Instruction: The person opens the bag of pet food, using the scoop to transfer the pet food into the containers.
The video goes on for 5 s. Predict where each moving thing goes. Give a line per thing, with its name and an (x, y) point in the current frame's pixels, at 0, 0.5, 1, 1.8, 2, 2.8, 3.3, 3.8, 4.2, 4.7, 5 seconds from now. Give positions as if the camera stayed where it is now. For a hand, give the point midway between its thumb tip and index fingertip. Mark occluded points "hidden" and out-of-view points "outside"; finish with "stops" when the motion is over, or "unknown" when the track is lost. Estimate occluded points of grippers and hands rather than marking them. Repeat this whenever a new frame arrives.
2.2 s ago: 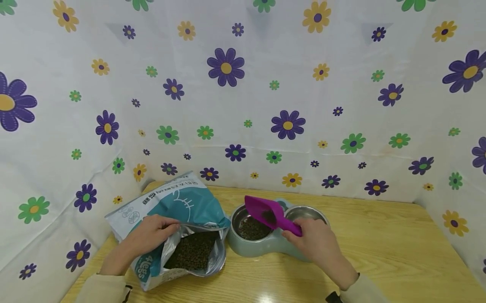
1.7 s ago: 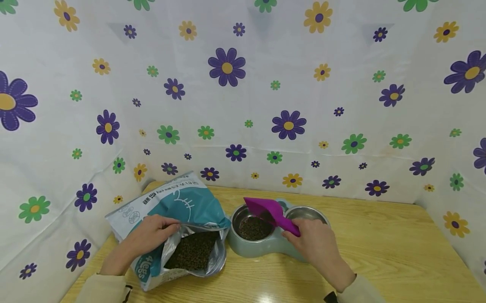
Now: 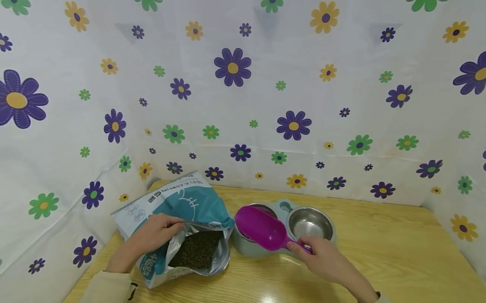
magenta plastic scoop: (266, 231) (239, 256) (230, 257) (219, 256) (215, 256) (224, 259) (233, 248) (258, 227) (274, 225) (275, 220) (275, 218)
right hand: (281, 244) (256, 266) (236, 273) (234, 262) (232, 261) (245, 266) (259, 258) (278, 243) (286, 239) (285, 234) (284, 235)

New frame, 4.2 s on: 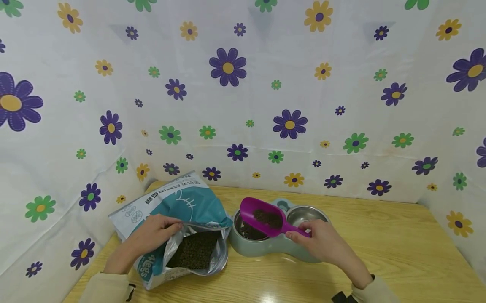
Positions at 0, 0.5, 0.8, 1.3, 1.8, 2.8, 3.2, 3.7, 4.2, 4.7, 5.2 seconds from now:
magenta plastic scoop: (268, 219) (269, 214) (270, 213) (272, 212) (272, 210) (247, 247) (237, 260) (225, 255) (214, 254) (218, 256) (222, 258)
right hand: (279, 232) (279, 228) (278, 229) (279, 227) (280, 228) (272, 254) (254, 268) (232, 265) (230, 257) (236, 262) (244, 264)

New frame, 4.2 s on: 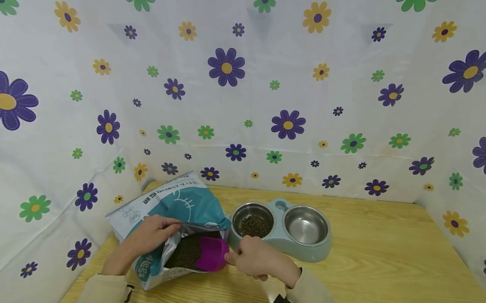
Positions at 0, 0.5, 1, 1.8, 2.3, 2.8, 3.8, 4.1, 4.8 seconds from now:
magenta plastic scoop: (213, 254) (216, 256) (220, 258) (224, 243) (249, 217) (268, 211) (271, 212) (269, 219) (264, 221)
right hand: (229, 257) (235, 262) (242, 264) (251, 258) (269, 240) (281, 230) (279, 229) (278, 235) (283, 237)

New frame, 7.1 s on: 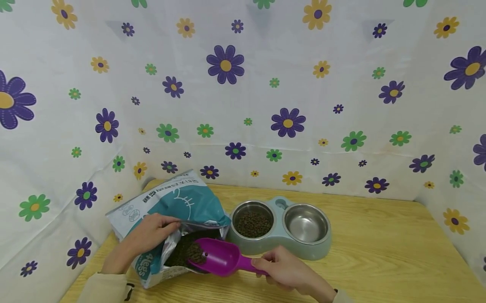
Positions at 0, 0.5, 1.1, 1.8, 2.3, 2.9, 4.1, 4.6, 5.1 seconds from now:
magenta plastic scoop: (220, 258) (226, 250) (246, 227) (268, 214) (270, 213) (270, 210) (240, 252) (228, 258) (213, 252)
right hand: (247, 262) (257, 258) (272, 243) (282, 231) (282, 229) (280, 227) (266, 259) (242, 269) (229, 256)

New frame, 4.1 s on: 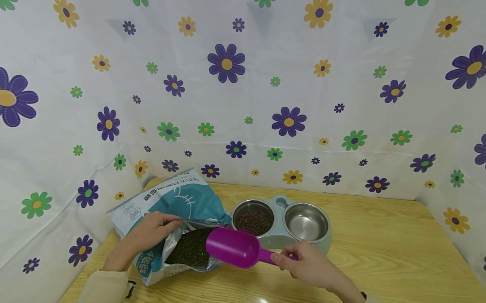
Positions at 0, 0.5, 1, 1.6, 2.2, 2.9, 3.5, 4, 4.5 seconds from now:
magenta plastic scoop: (240, 250) (228, 256) (213, 251) (221, 255) (221, 255) (225, 262) (215, 251) (220, 241) (259, 222)
right hand: (266, 257) (242, 267) (229, 255) (239, 265) (244, 260) (248, 277) (239, 268) (246, 262) (276, 244)

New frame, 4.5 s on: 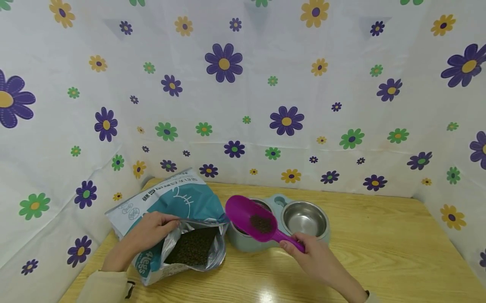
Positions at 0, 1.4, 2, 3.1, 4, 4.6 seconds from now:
magenta plastic scoop: (257, 221) (319, 213) (317, 209) (243, 252) (216, 250) (212, 251)
right hand: (275, 242) (331, 230) (328, 228) (264, 260) (224, 261) (235, 255)

